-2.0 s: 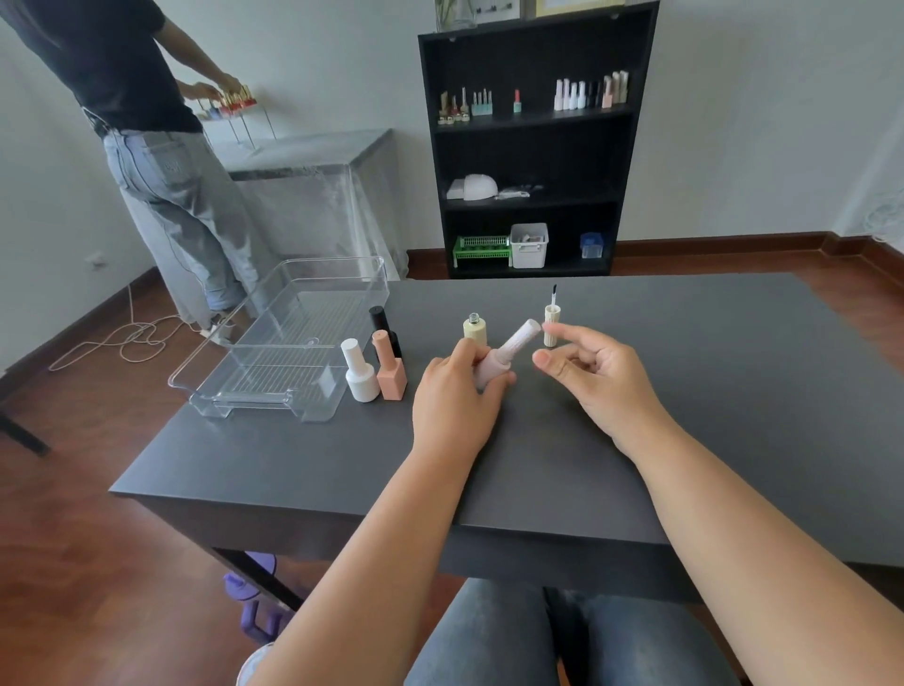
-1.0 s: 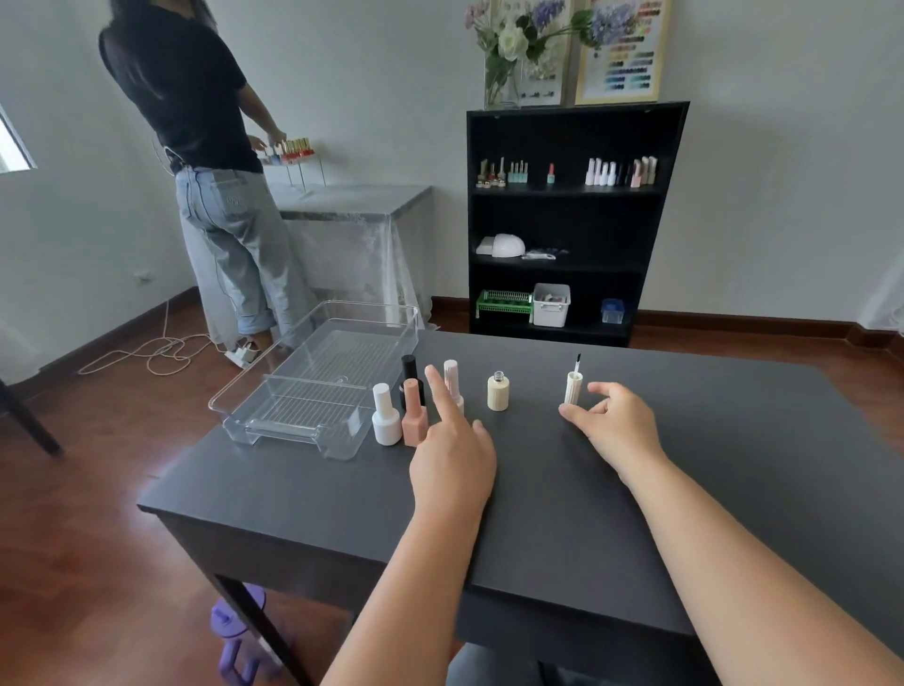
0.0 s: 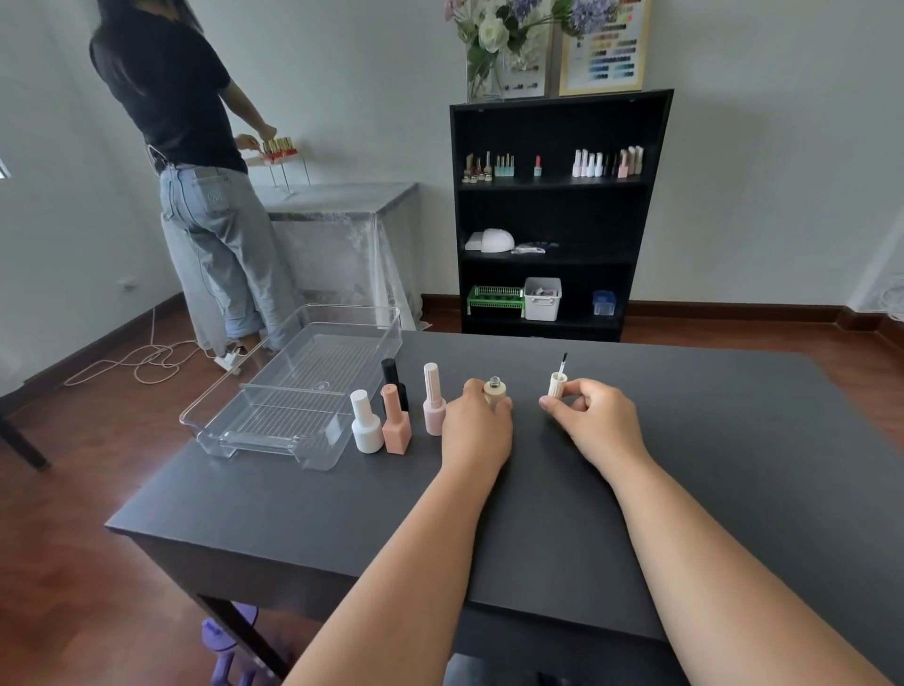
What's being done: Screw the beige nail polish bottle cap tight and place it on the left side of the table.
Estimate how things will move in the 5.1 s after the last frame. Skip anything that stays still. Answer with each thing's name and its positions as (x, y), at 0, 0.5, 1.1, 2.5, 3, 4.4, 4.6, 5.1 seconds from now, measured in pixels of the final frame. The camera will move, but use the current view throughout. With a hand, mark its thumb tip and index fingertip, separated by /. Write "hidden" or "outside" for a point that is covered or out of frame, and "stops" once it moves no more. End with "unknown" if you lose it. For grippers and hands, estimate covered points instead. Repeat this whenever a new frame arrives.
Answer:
beige nail polish bottle: (494, 392) (512, 398) (508, 395) (523, 403) stops
beige nail polish brush cap: (557, 386) (568, 383) (567, 391) (564, 401) stops
left hand: (499, 397)/(485, 391) (527, 403)/(509, 393) (515, 404)/(502, 395) (523, 416)/(526, 395) (526, 416)/(529, 393) stops
right hand: (543, 397)/(551, 398) (551, 391)/(562, 387) (559, 394)/(558, 380) (563, 407)/(548, 394) (554, 397)/(560, 372) (559, 400)/(562, 396) (566, 380)/(568, 395) (556, 402)/(563, 405)

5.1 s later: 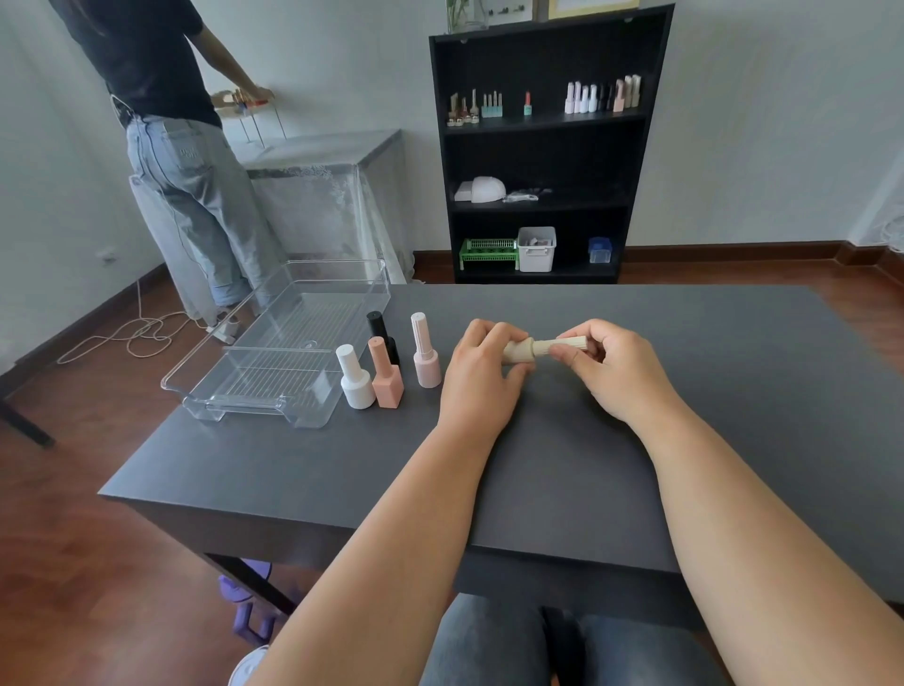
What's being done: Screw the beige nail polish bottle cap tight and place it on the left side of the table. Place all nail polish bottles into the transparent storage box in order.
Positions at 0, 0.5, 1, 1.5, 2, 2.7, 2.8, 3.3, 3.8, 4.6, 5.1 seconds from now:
light pink nail polish bottle: (425, 356) (425, 356) (425, 356) (425, 356) (395, 300) (292, 271) (291, 273) (296, 278) (275, 266) stops
beige nail polish bottle: (518, 352) (532, 356) (508, 367) (473, 377) (462, 338) (333, 275) (328, 279) (317, 286) (299, 278) stops
beige nail polish brush cap: (559, 345) (566, 329) (529, 326) (469, 338) (464, 296) (328, 244) (322, 249) (307, 256) (286, 248) stops
white nail polish bottle: (355, 380) (355, 380) (355, 380) (355, 380) (355, 380) (355, 380) (355, 380) (355, 380) (355, 380) (348, 324) (329, 275)
black nail polish bottle: (381, 337) (381, 337) (381, 337) (381, 337) (381, 337) (381, 337) (381, 337) (381, 337) (381, 337) (391, 303) (354, 271)
left hand: (526, 365)/(525, 343) (546, 367)/(526, 352) (517, 387)/(505, 351) (417, 325)/(402, 297) (389, 248)/(387, 254) (288, 240)/(286, 241) (290, 243)/(287, 244) (290, 245)/(289, 244) (294, 257)/(291, 233) (337, 302)/(337, 292) (325, 251)/(324, 248)
right hand: (551, 346)/(558, 349) (560, 315)/(549, 327) (520, 313)/(520, 339) (454, 337)/(466, 340) (461, 292)/(458, 296) (327, 246)/(322, 240) (320, 251)/(315, 245) (304, 253)/(302, 249) (327, 248)/(323, 240) (382, 292)/(377, 276) (348, 253)/(353, 249)

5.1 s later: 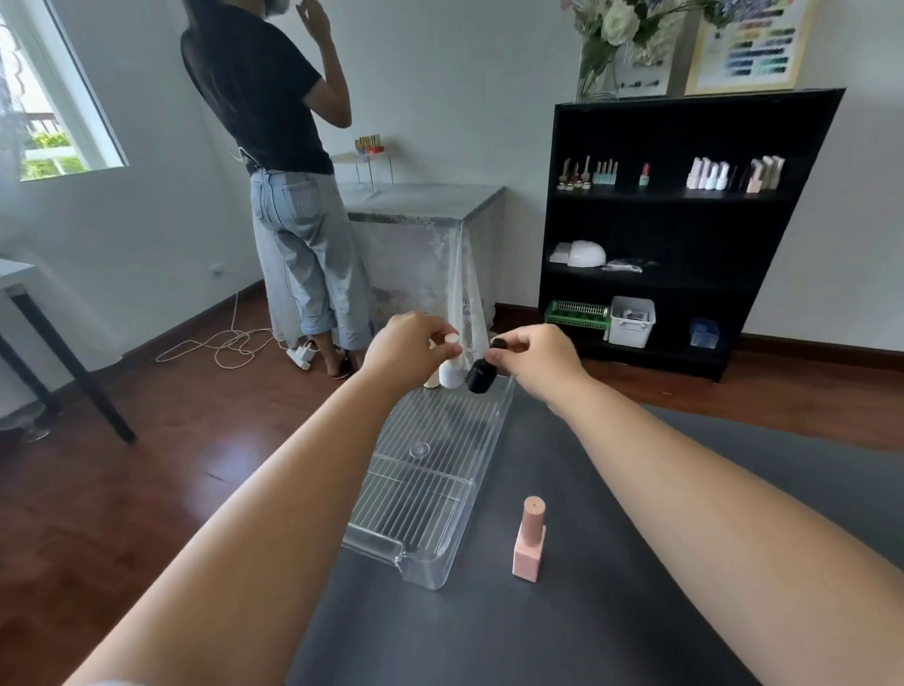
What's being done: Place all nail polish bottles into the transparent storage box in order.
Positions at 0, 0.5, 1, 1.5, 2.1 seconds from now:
black nail polish bottle: (484, 371) (469, 375) stops
square peach nail polish bottle: (530, 545) (530, 545) (530, 545) (531, 545) (492, 380)
left hand: (457, 345)/(455, 340) (448, 346)/(446, 331) (445, 418)/(436, 400) (459, 490)/(462, 455) (459, 490)/(460, 451)
right hand: (483, 353)/(488, 347) (463, 351)/(460, 347) (509, 428)/(498, 412) (531, 523)/(526, 509) (473, 356)/(484, 349)

